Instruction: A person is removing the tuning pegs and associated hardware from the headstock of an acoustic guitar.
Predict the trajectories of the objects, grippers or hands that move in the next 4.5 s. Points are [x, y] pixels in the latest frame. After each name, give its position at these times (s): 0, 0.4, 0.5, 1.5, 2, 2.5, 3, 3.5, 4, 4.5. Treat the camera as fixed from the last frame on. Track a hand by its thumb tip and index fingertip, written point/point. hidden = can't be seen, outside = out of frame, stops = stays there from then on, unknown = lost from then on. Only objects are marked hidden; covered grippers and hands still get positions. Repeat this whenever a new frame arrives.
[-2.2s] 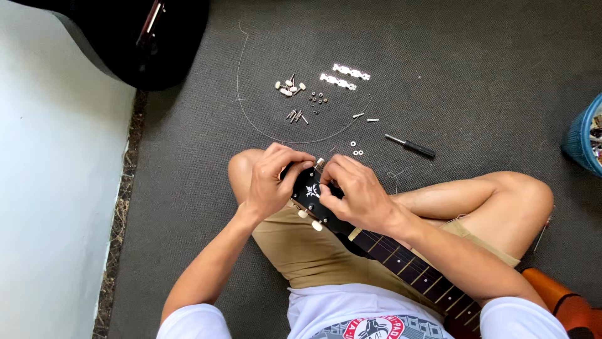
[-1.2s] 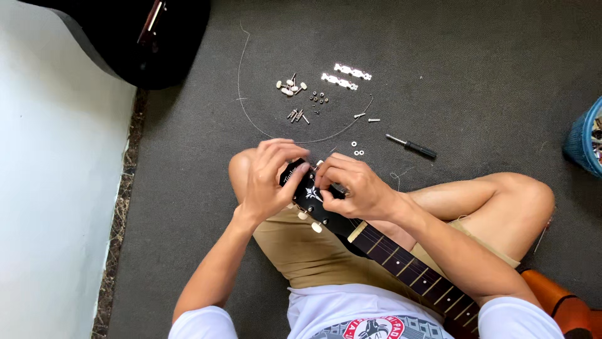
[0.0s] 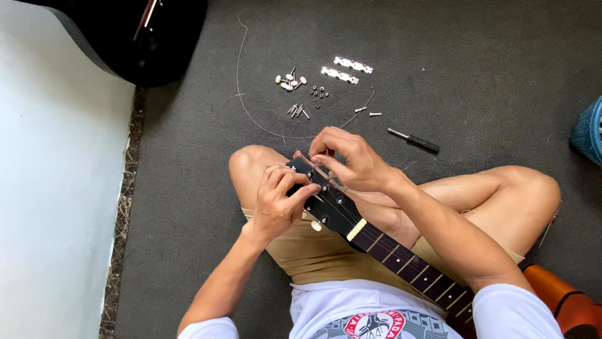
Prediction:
acoustic guitar with black headstock: [404, 262] [404, 262] [403, 262] [405, 260] [404, 262] [405, 262] [403, 262] [399, 266] [425, 251] [422, 253]
thin metal guitar string: [320, 185] [320, 185] [320, 185] [320, 184] [319, 186] [320, 187] [317, 186] [317, 195] [340, 173] [337, 175]
left hand: [311, 189]/[316, 189] [307, 193]/[318, 192] [307, 194]/[318, 193] [308, 197]/[321, 195] [308, 199]/[320, 202] [306, 199]/[319, 205] [303, 200]/[320, 208] [306, 203]/[322, 209] [332, 193]/[340, 193] [330, 193]/[338, 196]
right hand: [312, 156]/[312, 160] [313, 157]/[310, 159] [314, 159]/[312, 158] [317, 167]/[315, 170] [314, 168]/[312, 166] [312, 172]/[311, 168] [304, 167]/[302, 165] [315, 188]/[299, 160] [338, 159]/[326, 138] [333, 154]/[325, 151]

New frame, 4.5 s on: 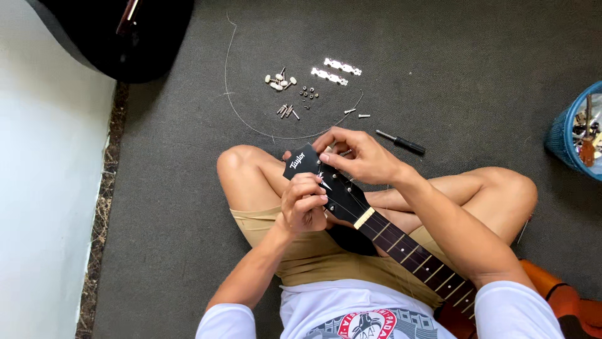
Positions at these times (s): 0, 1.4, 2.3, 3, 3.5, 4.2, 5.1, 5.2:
acoustic guitar with black headstock: [410, 253] [410, 256] [407, 258] [406, 256] [404, 260] [402, 260] [392, 244] [393, 248]
tuning peg with white knob: [334, 171] [334, 171] [334, 171] [334, 171] [335, 173] [338, 173] [321, 152] [322, 156]
thin metal guitar string: [327, 177] [321, 177] [331, 173] [314, 206] [311, 197] [327, 185] [314, 169] [315, 172]
left hand: [320, 195]/[328, 197] [322, 186]/[315, 193] [310, 168]/[311, 160] [294, 230]/[301, 225] [284, 210]/[281, 210] [328, 188]/[324, 181] [312, 169]/[308, 163] [314, 172]/[310, 166]
right hand: [323, 156]/[315, 152] [321, 167]/[321, 171] [332, 158]/[330, 163] [343, 168]/[336, 155] [337, 169]/[329, 170] [332, 174]/[327, 172] [320, 155]/[311, 145] [322, 158]/[313, 148]

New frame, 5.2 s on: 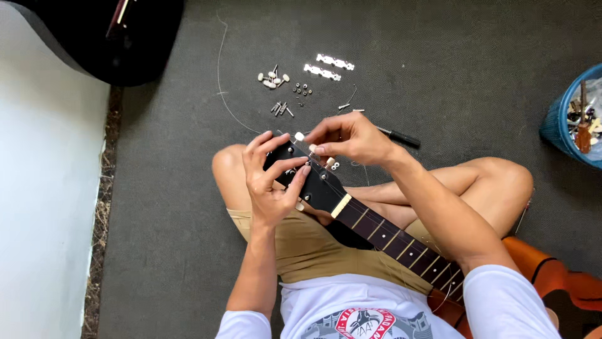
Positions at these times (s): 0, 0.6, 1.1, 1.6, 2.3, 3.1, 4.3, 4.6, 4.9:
tuning peg with white knob: [313, 149] [314, 156] [314, 156] [312, 158] [311, 160] [310, 159] [309, 164] stops
thin metal guitar string: [309, 166] [308, 170] [306, 172] [305, 175] [302, 179] stops
left hand: [308, 165]/[304, 160] [307, 170]/[304, 165] [305, 171]/[303, 167] [327, 179]/[325, 175] [301, 185]/[299, 185] [299, 186]/[296, 191] [298, 190]/[303, 183] [293, 188]/[301, 185] [292, 190]/[300, 187]
right hand: [316, 152]/[306, 143] [318, 156]/[311, 154] [319, 158]/[309, 152] [316, 161]/[305, 154] [316, 163]/[308, 161] [314, 162]/[302, 159] [312, 166]/[306, 162] stops

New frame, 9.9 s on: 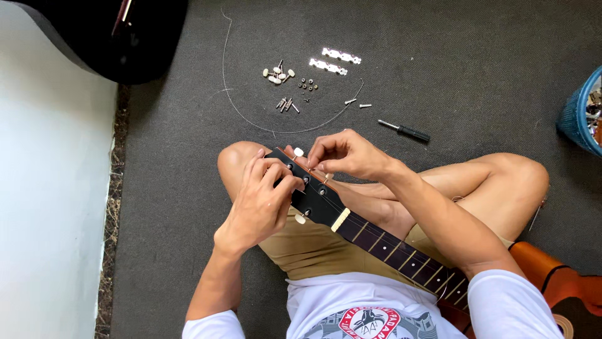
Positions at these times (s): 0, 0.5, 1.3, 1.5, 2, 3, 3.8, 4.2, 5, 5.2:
left hand: [290, 190]/[297, 187] [291, 188]/[297, 187] [291, 187]/[296, 188] [291, 188]/[295, 190] [291, 187]/[297, 189] [290, 189]/[297, 189] [292, 189]/[298, 189] [290, 188]/[297, 188] [277, 192]/[294, 190] [278, 189]/[295, 191]

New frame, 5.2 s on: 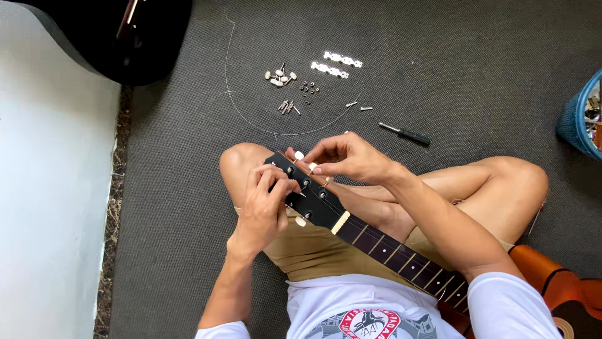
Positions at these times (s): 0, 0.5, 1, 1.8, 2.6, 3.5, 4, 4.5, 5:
left hand: [279, 190]/[296, 192] [283, 182]/[298, 190] [285, 179]/[301, 189] [286, 178]/[300, 188] [285, 179]/[300, 189] [286, 179]/[300, 189] [285, 180]/[299, 190] [282, 186]/[299, 192] [287, 191]/[299, 193]

